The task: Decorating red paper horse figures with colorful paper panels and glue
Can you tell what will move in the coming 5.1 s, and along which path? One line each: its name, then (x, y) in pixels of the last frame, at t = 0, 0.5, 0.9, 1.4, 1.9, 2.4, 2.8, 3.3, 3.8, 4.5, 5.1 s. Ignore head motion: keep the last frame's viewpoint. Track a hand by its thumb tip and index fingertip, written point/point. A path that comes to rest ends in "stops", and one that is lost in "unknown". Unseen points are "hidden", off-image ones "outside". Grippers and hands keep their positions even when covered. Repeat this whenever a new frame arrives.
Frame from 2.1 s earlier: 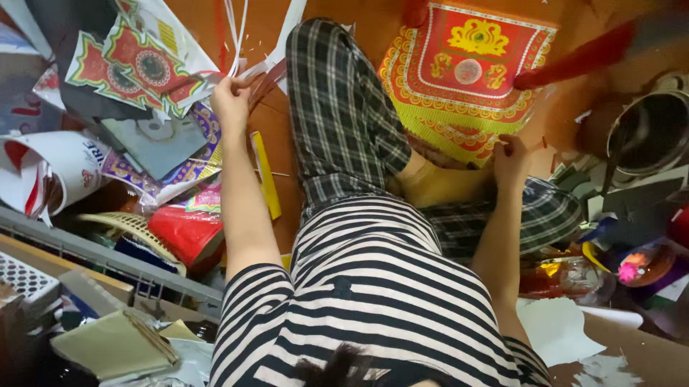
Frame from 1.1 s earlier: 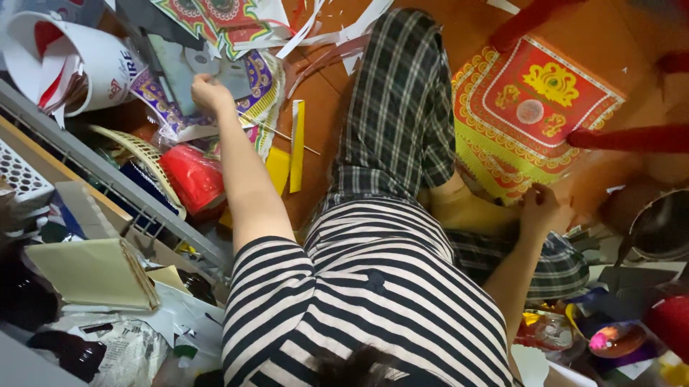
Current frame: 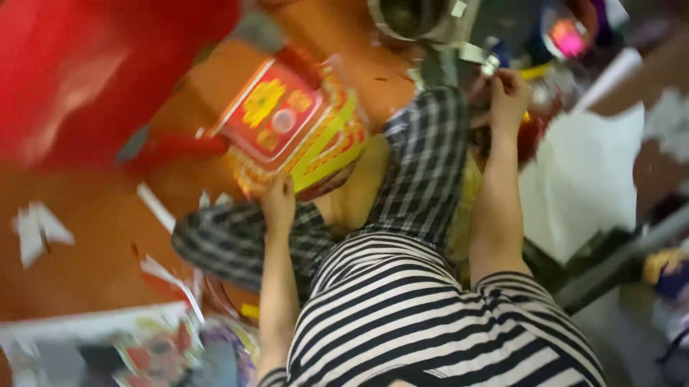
grey scalloped paper cutout: hidden (453, 54) (443, 45) (362, 103) (309, 130) (299, 129) (307, 131) (305, 134) (321, 129) (289, 104) (298, 109)
grey scalloped paper cutout: hidden hidden hidden hidden hidden hidden hidden (293, 144) (205, 221) (242, 283) (242, 283)
left hand: (291, 179)/(289, 177) (361, 166)/(359, 152) (348, 158)/(343, 147) (362, 137)/(362, 130) (321, 136)/(321, 135) (311, 139)/(308, 136) (317, 142)/(310, 126) (315, 142)/(298, 130) (211, 199)/(200, 201) (260, 157)/(243, 145) (291, 105)/(278, 82)
right hand: (493, 78)/(495, 71) (472, 60)/(476, 52) (452, 46)/(468, 29) (368, 118)/(369, 94) (335, 148)/(312, 105) (319, 144)/(313, 102) (319, 137)/(305, 98) (321, 145)/(313, 130) (330, 123)/(334, 125) (296, 100)/(308, 103) (297, 101)/(310, 103)

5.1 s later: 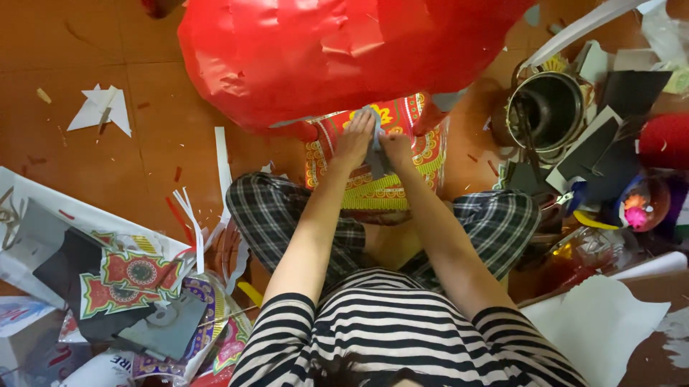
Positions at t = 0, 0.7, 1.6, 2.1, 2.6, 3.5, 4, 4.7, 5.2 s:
red and yellow patterned paper panel: (375, 145) (375, 145) (375, 145) (375, 145) (375, 145) (393, 147) (396, 152) (368, 159) (382, 165)
grey scalloped paper cutout: (375, 143) (378, 129) (398, 164) stops
left hand: (372, 136)/(375, 113) (388, 140)/(380, 108) (346, 142)/(325, 130) (349, 139)/(332, 129) (352, 145)/(338, 139) (344, 153)/(326, 144) (346, 144)/(344, 151) (338, 145)/(334, 140) (337, 168)/(343, 166)
right hand: (377, 136)/(384, 144) (384, 171)/(378, 151) (357, 174)/(359, 170) (342, 180)/(345, 169) (347, 186)/(345, 169) (356, 180)/(358, 175) (362, 173)/(367, 165) (384, 177)/(387, 175) (434, 101)/(454, 73)

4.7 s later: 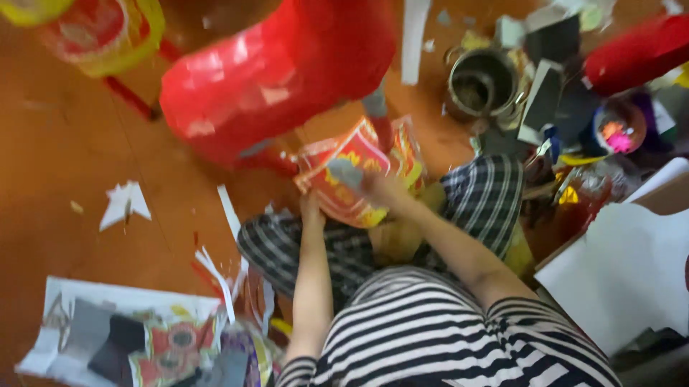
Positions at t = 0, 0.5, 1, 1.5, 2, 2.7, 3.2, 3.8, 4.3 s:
red paper horse: (274, 81) (276, 94) (283, 79) (283, 79) (283, 79) (283, 79) (295, 53) (300, 48) (299, 49)
red and yellow patterned paper panel: (344, 181) (358, 182) (351, 218) (325, 176) (322, 144) (322, 130) (315, 117) stops
left hand: (316, 179)/(312, 177) (319, 197)/(325, 195) (319, 218)/(323, 212) (227, 197)/(232, 195) (223, 169)/(224, 173) (229, 151)/(214, 149) (283, 53)/(250, 31) (281, 44)/(255, 27) (282, 43)/(256, 27)
right hand: (362, 190)/(365, 188) (377, 111)/(382, 83) (383, 165)/(374, 142) (389, 128)/(386, 112) (398, 71)/(404, 72) (396, 58)/(405, 59) (395, 45)/(401, 28) (383, 30)/(394, 31) (383, 28)/outside

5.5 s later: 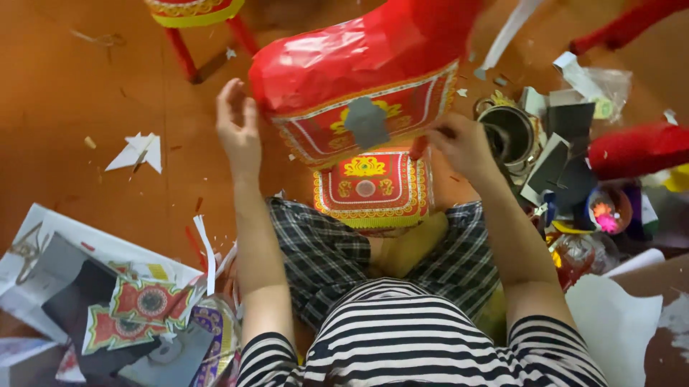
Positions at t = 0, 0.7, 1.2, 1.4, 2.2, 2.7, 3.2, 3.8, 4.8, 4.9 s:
red paper horse: (355, 65) (323, 85) (322, 75) stops
red and yellow patterned paper panel: (366, 118) (353, 130) (340, 120) stops
red paper strip with pale backing: hidden hidden hidden hidden (220, 259) (224, 262) (201, 239) (338, 174) (395, 152) (396, 155)
thin dark glue brush: hidden hidden hidden hidden hidden hidden (483, 125) (455, 162) (412, 173) (418, 168)
left hand: (253, 99)/(237, 76) (267, 131)/(235, 98) (177, 213)/(165, 205) (164, 269)/(165, 271) (224, 256)/(219, 252) (226, 236)/(221, 236) (191, 217)/(189, 212) (332, 167)/(341, 148) (390, 146)/(392, 121) (389, 147)/(391, 123)
right hand: (427, 135)/(429, 131) (321, 105)/(297, 67) (358, 164)/(351, 159) (367, 207)/(369, 204) (337, 231)/(336, 225) (442, 148)/(448, 141) (476, 135)/(480, 136) (456, 191)/(457, 186) (435, 201)/(432, 185) (432, 201)/(430, 187)

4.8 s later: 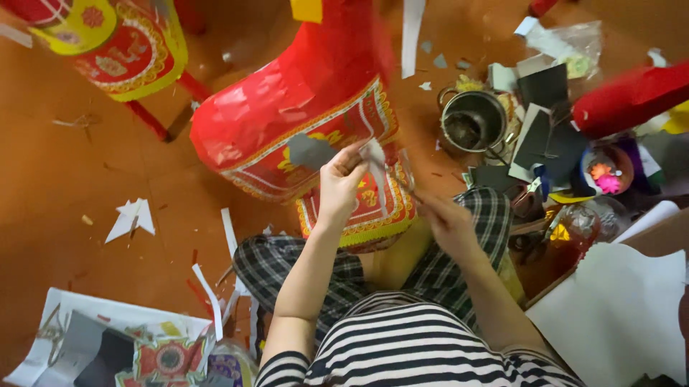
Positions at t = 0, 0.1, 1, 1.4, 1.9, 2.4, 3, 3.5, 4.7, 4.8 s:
red paper horse: (291, 108) (291, 108) (291, 108) (323, 88) (390, 71) (379, 84) (360, 81) (357, 77) (325, 100) (313, 105)
red paper strip with pale backing: (376, 170) (379, 171) (328, 228) (309, 244) (297, 211) (320, 126) (339, 104) (350, 93) hidden hidden
thin dark glue brush: (401, 184) (404, 178) (506, 139) stops
left hand: (370, 165)/(365, 140) (369, 165)/(365, 141) (299, 228)/(302, 216) (274, 249)/(275, 237) (282, 204)/(269, 196) (319, 128)/(317, 116) (376, 132)/(349, 102) (388, 119)/(357, 93) (329, 204)/(312, 191) (324, 206)/(311, 193)
right hand: (431, 206)/(424, 190) (428, 206)/(421, 193) (351, 197)/(337, 190) (307, 186)/(304, 170) (346, 196)/(343, 179) (360, 200)/(367, 196) (363, 203)/(366, 195) (362, 205)/(362, 193) (410, 151)/(425, 133) (399, 144)/(415, 118)

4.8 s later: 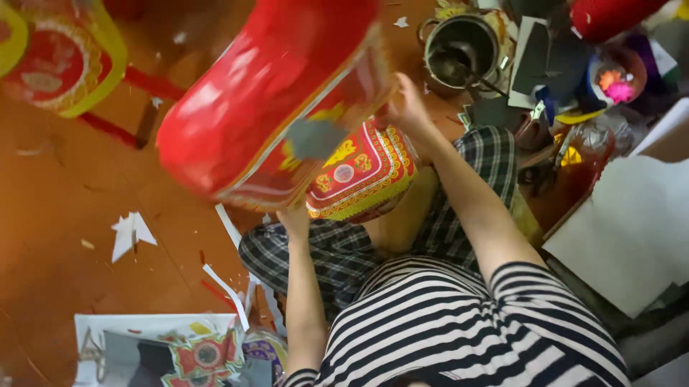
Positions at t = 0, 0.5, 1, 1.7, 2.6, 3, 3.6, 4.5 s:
red paper horse: (264, 102) (221, 108) (260, 88) (482, 65) stops
white paper sheet with scalloped edge: (635, 220) (635, 220) (635, 220) (635, 220) (635, 220) (654, 234) (634, 241) (671, 267)
left hand: (308, 193)/(291, 182) (290, 183)/(282, 180) (295, 184)/(266, 175) (419, 219)/(416, 201) (431, 218)/(430, 205) (422, 217)/(422, 204) (382, 198)/(379, 192) (374, 201)/(374, 192)
right hand: (374, 114)/(386, 81) (359, 129)/(363, 100) (385, 137)/(389, 118) (402, 178)/(401, 172) (565, 203)/(599, 177) (565, 213)/(607, 191) (608, 219)/(634, 213) (640, 195)/(684, 195)

